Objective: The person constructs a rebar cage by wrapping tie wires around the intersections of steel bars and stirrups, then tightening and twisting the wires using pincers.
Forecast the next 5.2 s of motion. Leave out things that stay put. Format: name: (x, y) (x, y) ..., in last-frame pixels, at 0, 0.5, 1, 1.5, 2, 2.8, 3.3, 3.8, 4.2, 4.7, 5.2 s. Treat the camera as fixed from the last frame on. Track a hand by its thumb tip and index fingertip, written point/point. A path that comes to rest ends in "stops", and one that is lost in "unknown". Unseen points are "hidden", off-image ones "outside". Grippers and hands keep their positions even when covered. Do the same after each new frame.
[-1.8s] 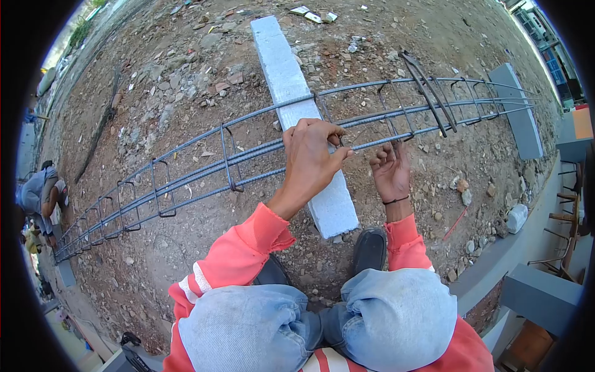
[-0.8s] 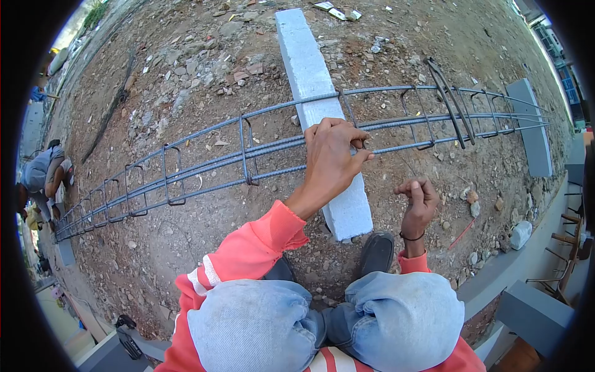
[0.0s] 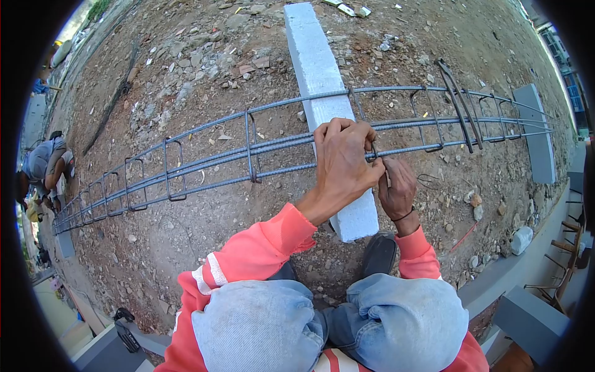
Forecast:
steel pincers: (460, 102) (460, 102) (460, 102) (460, 102) (460, 102) (460, 102) (456, 87) (397, 189) (414, 185) (422, 192) (414, 187)
thin tie wire: (420, 179) (378, 167) (380, 173) (384, 170) (387, 172) (382, 186) stops
left hand: (379, 162)/(371, 143) (375, 162)/(378, 151) (371, 173)/(381, 165) (371, 177)/(394, 145) (384, 171)/(400, 130) (360, 152)/(374, 137) (359, 148)/(374, 145) (353, 144)/(370, 135) (349, 144)/(365, 136) (372, 152)/(373, 145) (375, 157)/(372, 148)
right hand: (378, 168)/(379, 158) (383, 179)/(381, 168) (385, 182)/(392, 186) (387, 168)/(390, 169) (392, 167)/(387, 166) (401, 177)/(396, 153) (458, 106)/(469, 94) (402, 221)/(393, 204) (401, 218)/(399, 210) (435, 227)/(433, 217) (441, 219)/(430, 195)

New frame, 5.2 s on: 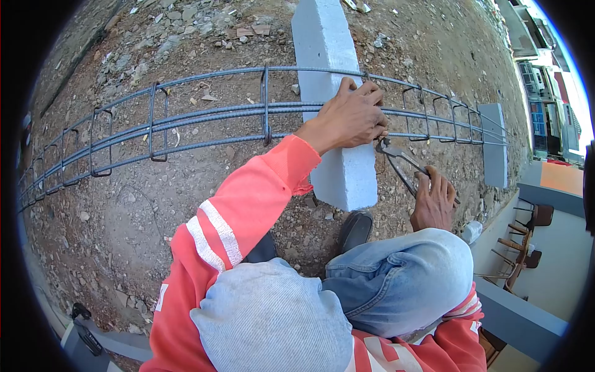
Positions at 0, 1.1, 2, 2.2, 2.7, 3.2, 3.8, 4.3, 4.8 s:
steel pincers: (409, 167) (397, 168) (399, 176) (399, 172) (402, 168) (383, 164) (391, 174) (404, 169) (388, 178)
thin tie wire: (382, 160) (388, 168) hidden hidden hidden hidden (388, 210) (422, 160) hidden
left hand: (384, 136)/(378, 128) (381, 130)/(379, 123) (383, 126)/(379, 120) (383, 128)/(379, 123) (382, 127)/(379, 122) (381, 128)/(378, 122) (380, 128)/(377, 122) (381, 128)/(377, 122) (407, 81)/(398, 73)
right hand: (429, 197)/(422, 175) (396, 184)/(406, 177) (412, 223)/(399, 211) (415, 205)/(416, 182) (420, 204)/(417, 180) (383, 183)/(388, 180) (388, 205)/(396, 186) (420, 197)/(427, 192) (384, 207)/(393, 207)

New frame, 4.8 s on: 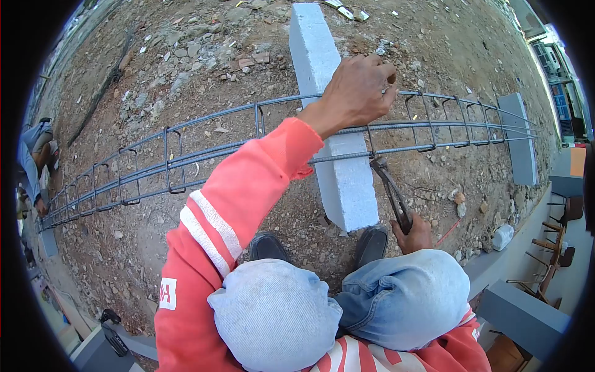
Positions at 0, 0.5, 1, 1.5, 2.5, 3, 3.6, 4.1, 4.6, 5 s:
steel pincers: (392, 194) (385, 193) (372, 193) (375, 196) (391, 196) (391, 192) (402, 187) (388, 207) (409, 201) (471, 135)
thin tie wire: hidden hidden hidden hidden (375, 191) hidden hidden hidden (401, 189) (487, 113)
left hand: (392, 92)/(384, 84) (366, 102)/(359, 99) (355, 133)/(340, 126) (348, 131)/(346, 123) (353, 128)/(352, 105) (355, 126)/(356, 105) (359, 121)/(358, 102) (360, 124)/(356, 106) (406, 70)/(395, 65) (518, 69)/(502, 78)
right hand: (393, 223)/(403, 222) (393, 220)/(401, 215) (378, 212)/(385, 210) (389, 221)/(391, 215) (403, 245)/(398, 233) (396, 217)/(409, 219) (416, 217)/(430, 198) (401, 236)/(387, 239) (430, 229)/(400, 234) (472, 183)/(444, 156)

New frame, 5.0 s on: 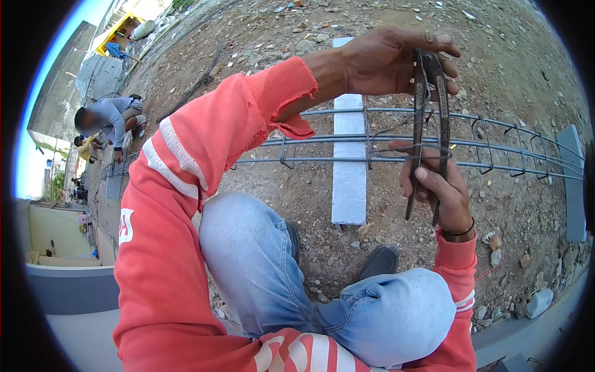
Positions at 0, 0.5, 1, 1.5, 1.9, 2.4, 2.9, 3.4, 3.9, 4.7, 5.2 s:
steel pincers: (429, 126) (406, 111) (420, 141) stops
thin tie wire: (426, 93) (369, 72) (339, 9) (235, 14) outside (260, 72) (250, 43) (220, 93) (269, 117) (289, 115) (293, 112)
left hand: (440, 33)/(458, 58) (359, 81)/(357, 98) (339, 9)/(375, 26) (252, 14)/(264, 61) (185, 4)/(193, 12) (262, 77)/(273, 84) (246, 51)/(255, 55) (220, 98)/(225, 106) (293, 111)/(299, 109) (291, 113)/(283, 121) (296, 115)/(293, 116)
right hand: (419, 170)/(395, 146) (419, 148)/(417, 134) (359, 116)/(382, 78) (224, 18)/(248, 41) (183, 1)/outside (247, 69)/(256, 65) (246, 28)/(254, 28) (219, 82)/(224, 77) (274, 110)/(282, 108) (286, 112)/(291, 113) (291, 104)/(293, 103)

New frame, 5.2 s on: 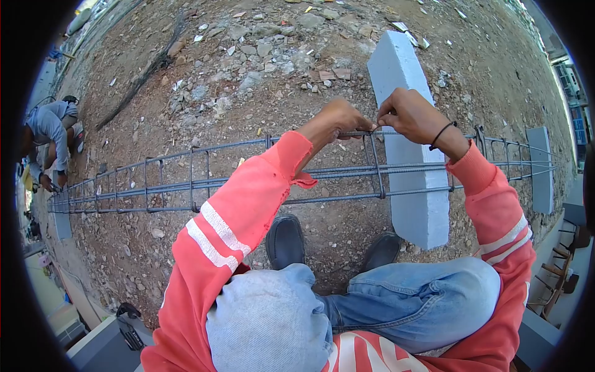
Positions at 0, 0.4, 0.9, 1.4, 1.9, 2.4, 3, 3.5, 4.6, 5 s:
thin tie wire: (375, 128) (371, 119) (375, 123) (399, 133) (403, 132) (378, 140) (369, 124) (381, 118) (372, 130) (394, 137)
left hand: (373, 130)/(363, 130) (367, 124)/(359, 127) (375, 130)/(363, 130) (374, 130)/(361, 131) (375, 128)/(365, 128) (371, 130)/(366, 127) (375, 133)/(366, 131) (375, 121)/(366, 130) (394, 190)/(382, 178) (394, 190)/(378, 169)
right hand: (384, 121)/(381, 119) (379, 111)/(385, 102) (378, 111)/(386, 102) (385, 156)/(375, 135) (382, 155)/(387, 156) (381, 150)/(387, 156) (376, 112)/(380, 108) (392, 118)/(403, 115) (368, 117)/(381, 132) (476, 150)/(490, 157)

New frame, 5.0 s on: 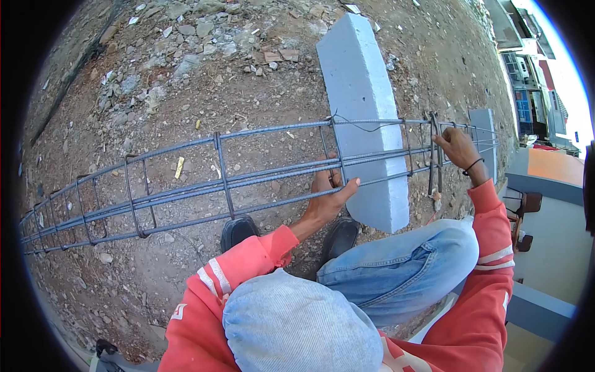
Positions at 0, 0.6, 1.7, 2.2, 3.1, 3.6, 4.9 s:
steel pincers: (435, 153) (442, 138) (377, 100) (364, 103) (371, 107) (353, 95) (369, 101)
thin tie wire: (361, 125) (361, 125) (361, 125) (354, 128) (376, 121) (322, 79) (345, 84)
right hand: (434, 136)/(446, 142) (442, 153)/(445, 153) (406, 81)/(390, 88) (391, 75)/(389, 80) (403, 93)/(377, 78) (356, 64)/(351, 67) (399, 76)/(382, 75)

